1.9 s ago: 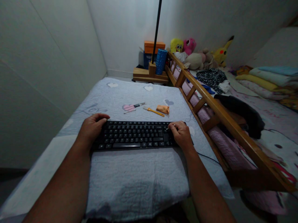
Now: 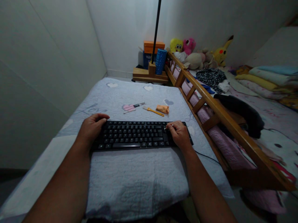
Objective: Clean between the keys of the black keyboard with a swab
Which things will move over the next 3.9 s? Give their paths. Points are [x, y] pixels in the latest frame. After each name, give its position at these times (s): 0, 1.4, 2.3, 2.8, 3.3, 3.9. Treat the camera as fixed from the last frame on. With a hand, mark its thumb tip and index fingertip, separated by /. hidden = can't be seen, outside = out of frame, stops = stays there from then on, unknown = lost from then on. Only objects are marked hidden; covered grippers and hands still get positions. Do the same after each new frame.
white cotton swab: [166, 128] [168, 125] [171, 125] stops
right hand: [168, 125]/[165, 128] [170, 123]/[167, 125] [172, 123]/[169, 125] [172, 122]/[168, 125] [173, 122]/[170, 125] [174, 123]/[171, 126]

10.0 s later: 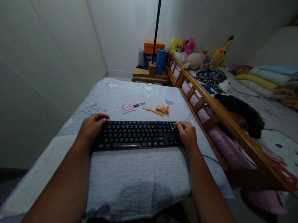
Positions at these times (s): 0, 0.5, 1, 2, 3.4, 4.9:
white cotton swab: [175, 128] [172, 128] [169, 127] [167, 128] [164, 126] [163, 124]
right hand: [177, 123]/[175, 128] [174, 124]/[172, 128] [172, 124]/[169, 127] [168, 125]/[166, 127] [164, 123]/[162, 127] [164, 122]/[162, 124]

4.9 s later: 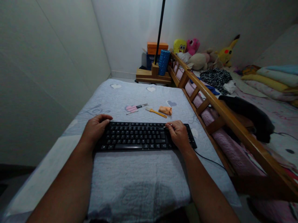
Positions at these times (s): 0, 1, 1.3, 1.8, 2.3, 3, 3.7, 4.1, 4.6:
white cotton swab: [166, 126] [166, 128] [166, 129] [166, 127] [166, 127] [165, 125] [162, 124] [158, 126] [158, 127]
right hand: [167, 124]/[164, 127] [168, 124]/[165, 128] [168, 125]/[165, 129] [167, 124]/[165, 127] [167, 124]/[164, 126] [165, 121]/[164, 126] [163, 122]/[161, 125] [159, 123]/[157, 126] [159, 124]/[157, 128]

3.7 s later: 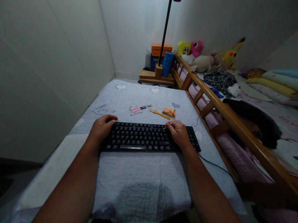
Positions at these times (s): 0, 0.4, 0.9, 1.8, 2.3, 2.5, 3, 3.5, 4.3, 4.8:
right hand: [167, 124]/[165, 127] [164, 125]/[161, 128] [164, 126]/[161, 129] [164, 126]/[162, 132] [166, 127]/[165, 132] [167, 126]/[165, 131] [169, 126]/[167, 131] [166, 127]/[164, 132] [168, 126]/[166, 131] [170, 126]/[170, 132]

